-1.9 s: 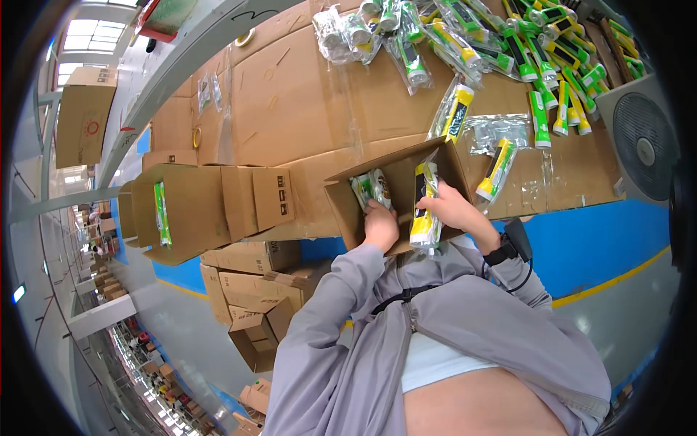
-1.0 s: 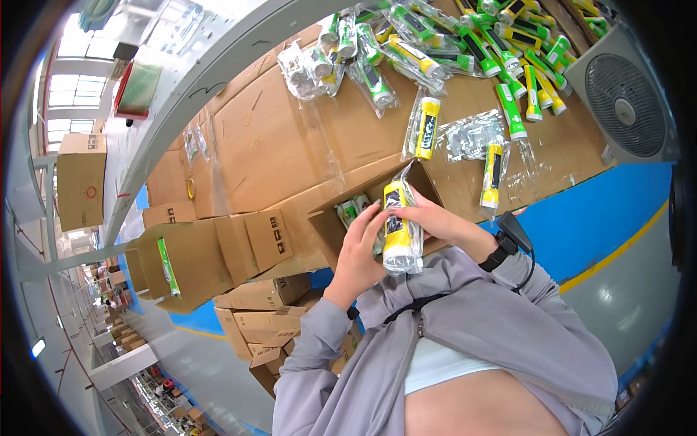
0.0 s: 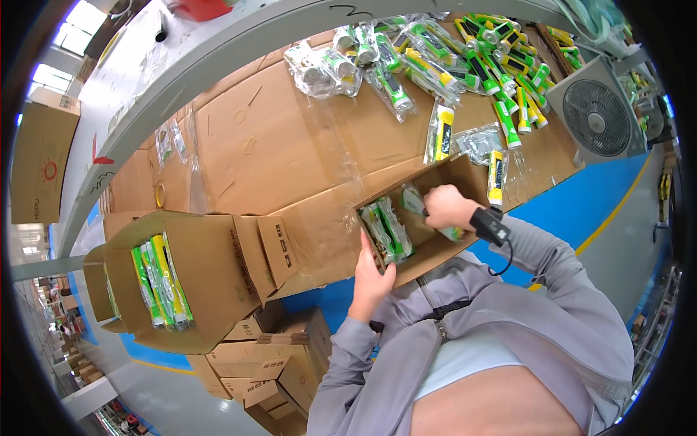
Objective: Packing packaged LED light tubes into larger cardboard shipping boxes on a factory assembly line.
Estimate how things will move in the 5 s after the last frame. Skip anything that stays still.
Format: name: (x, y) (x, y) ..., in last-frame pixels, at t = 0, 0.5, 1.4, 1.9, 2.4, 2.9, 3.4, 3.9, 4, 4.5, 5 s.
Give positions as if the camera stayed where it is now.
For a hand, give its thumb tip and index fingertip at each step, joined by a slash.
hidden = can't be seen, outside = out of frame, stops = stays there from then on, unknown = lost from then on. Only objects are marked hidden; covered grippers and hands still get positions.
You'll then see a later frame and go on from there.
small open cardboard box: (423, 218) (423, 221) (405, 220) (405, 218) (419, 212) (420, 204) (420, 204) (416, 205) (416, 204) (416, 209) (411, 214)
bagged yellow LED light: (429, 213) (411, 219) (404, 210) stops
bagged yellow LED light: (495, 178) (495, 178) (484, 182) (477, 185) (508, 191) (429, 264) (452, 225) (426, 201) (425, 200) (417, 202) (427, 192)
left hand: (387, 262)/(361, 230) (389, 262)/(361, 229) (371, 263)/(357, 241) (371, 260)/(359, 240) (381, 236)/(349, 207) (419, 256)/(402, 232) (385, 215)/(356, 196) (371, 234)/(351, 202) (371, 234)/(349, 202) (370, 238)/(350, 207) (357, 242)/(344, 221)
right hand: (430, 220)/(437, 212) (412, 234)/(419, 222) (491, 178)/(500, 183) (467, 189)/(476, 190) (509, 215)/(506, 174) (419, 285)/(407, 244) (446, 237)/(452, 211) (415, 201)/(428, 184) (418, 207)/(429, 188) (420, 219)/(422, 194) (422, 181)/(414, 186)

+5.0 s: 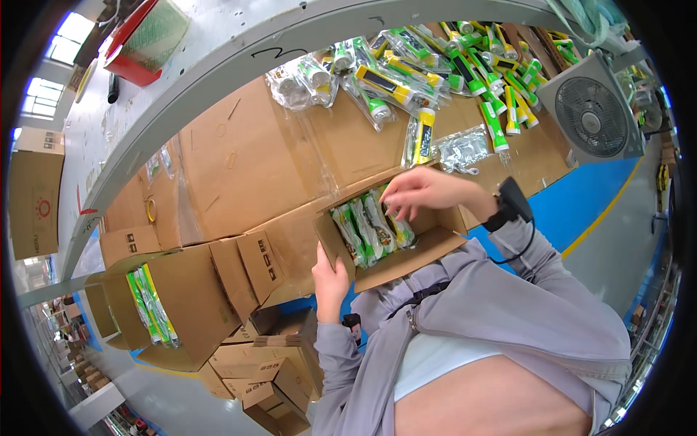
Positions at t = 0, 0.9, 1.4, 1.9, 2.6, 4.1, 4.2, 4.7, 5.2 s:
small open cardboard box: (390, 229) (356, 243) (354, 245) (356, 242) (352, 241) (357, 236) (357, 236) (363, 238) (363, 235)
bagged yellow and green LED light: (423, 137) (447, 126) (435, 138) (428, 163) (429, 162) (425, 157) (439, 150) (404, 222) (394, 208)
left hand: (337, 257)/(323, 237) (308, 275)/(293, 259) (308, 278)/(292, 263) (307, 275)/(292, 260) (307, 274)/(291, 261) (311, 270)/(295, 255) (312, 270)/(296, 254) (320, 269)/(304, 252) (320, 270)/(306, 255)
right hand: (396, 200)/(389, 203) (458, 139)/(464, 123) (428, 137)/(432, 137) (422, 150)/(443, 148) (420, 177)/(438, 172) (413, 155)/(417, 150) (433, 143)/(429, 138) (398, 226)/(405, 219) (393, 218)/(400, 210)

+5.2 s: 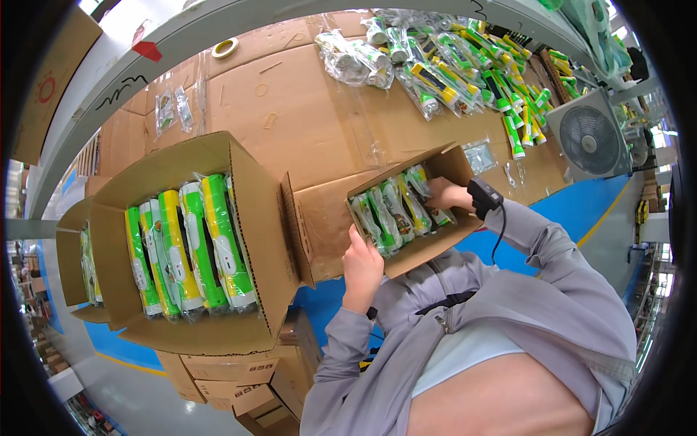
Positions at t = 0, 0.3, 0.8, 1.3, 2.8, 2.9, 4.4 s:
small open cardboard box: (415, 209) (413, 209) (407, 216) (427, 199) (417, 206) (417, 206) (452, 187)
bagged yellow and green LED light: (428, 195) (423, 198) (472, 170) stops
bagged yellow LED light: (435, 84) (435, 84) (427, 85) (464, 128) (437, 186) (436, 186) (482, 174)
bagged green LED light: (421, 96) (421, 96) (421, 96) (421, 96) (421, 96) (421, 96) (439, 106)
left hand: (369, 242)/(354, 224) (367, 241)/(353, 225) (360, 244)/(345, 235) (407, 216)/(364, 202) (371, 243)/(346, 215) (371, 244)/(346, 216) (405, 190)/(394, 173)
right hand: (427, 204)/(433, 198) (424, 209)/(428, 203) (427, 89)/(438, 81) (473, 114)/(463, 128) (446, 206)/(448, 197) (449, 210)/(449, 202) (433, 101)/(428, 106)

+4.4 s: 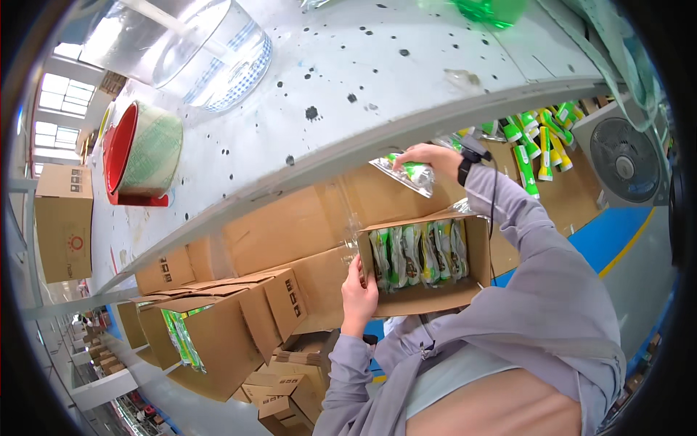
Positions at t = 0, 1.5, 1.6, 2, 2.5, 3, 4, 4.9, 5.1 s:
small open cardboard box: (423, 264) (428, 251) (428, 252) (423, 256) (420, 258) (418, 263) (421, 261) (424, 294) (424, 294)
bagged green LED light: (408, 170) (390, 252) (389, 251) (382, 260) (377, 263) stops
bagged green LED light with white cable: hidden (410, 163) (410, 163) (410, 163) (410, 163) (410, 163) (445, 208) (415, 326) (414, 327)
left hand: (370, 272)/(360, 255) (373, 256)/(368, 241) (374, 255)/(369, 241) (374, 260)/(369, 245) (371, 263)/(367, 248) (365, 273)/(365, 262) (363, 261)/(365, 255) (391, 300)/(389, 273) (396, 303)/(396, 277)
right hand: (401, 165)/(402, 166) (379, 241)/(398, 232) (379, 238)/(399, 227) (391, 264)/(400, 264) (387, 270)/(395, 268) (422, 149)/(424, 133) (458, 193)/(432, 183) (416, 325)/(401, 303) (416, 326)/(402, 304)

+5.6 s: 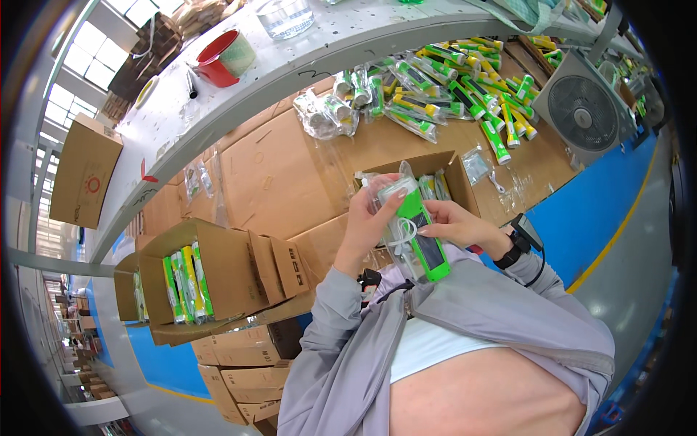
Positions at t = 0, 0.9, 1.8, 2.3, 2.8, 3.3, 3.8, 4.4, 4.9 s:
small open cardboard box: (417, 198) (417, 198) (416, 202) (416, 206) (413, 208) (416, 214) (415, 215) (414, 205) (412, 199)
bagged green LED light with white cable: (419, 230) (434, 226) (418, 198) (398, 213) (392, 208) stops
bagged green and yellow LED light: (412, 122) (412, 122) (412, 122) (412, 122) (412, 122) (418, 143) (423, 160) (455, 136) (413, 198)
left hand: (401, 196)/(399, 180) (438, 195)/(426, 178) (374, 230)/(361, 206) (378, 239)/(365, 215) (375, 240)/(361, 220) (374, 241)/(361, 224) (373, 242)/(360, 226) (372, 232)/(359, 214) (375, 229)/(363, 210)
right hand: (421, 233)/(406, 218) (427, 222)/(423, 197) (403, 196)/(413, 184) (395, 213)/(401, 212) (401, 190)/(407, 195) (418, 144)/(422, 131) (412, 160)/(412, 154) (456, 155)/(442, 146) (407, 204)/(422, 185)

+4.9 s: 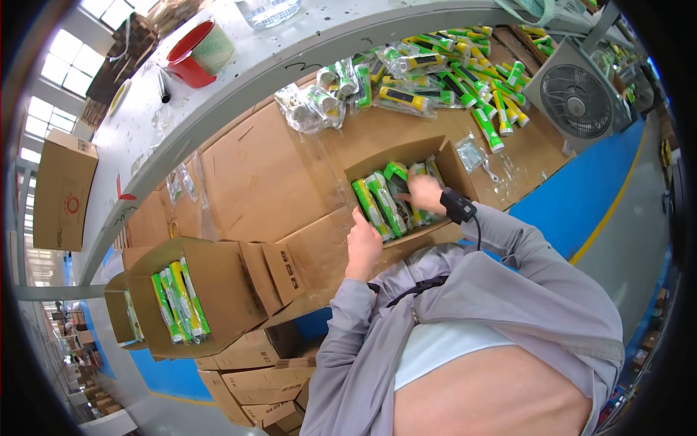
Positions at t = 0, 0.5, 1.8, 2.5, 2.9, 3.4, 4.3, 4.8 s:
small open cardboard box: (406, 193) (412, 194) (413, 198) (411, 201) (409, 211) (408, 206) (410, 194) (409, 196)
bagged yellow LED light: (404, 99) (404, 99) (404, 99) (404, 99) (416, 101) (432, 105) (420, 190) (417, 193)
left hand: (369, 226)/(355, 207) (374, 224)/(359, 207) (372, 229)/(358, 209) (367, 234)/(354, 219) (365, 242)/(354, 230) (365, 237)/(352, 222) (366, 226)/(354, 215) (368, 229)/(358, 216)
right hand: (400, 197)/(414, 177) (405, 198)/(415, 178) (403, 209)/(415, 199) (400, 128)/(405, 135) (411, 138)/(409, 121) (424, 116)/(424, 105) (419, 196)/(411, 196) (413, 189)/(419, 182)

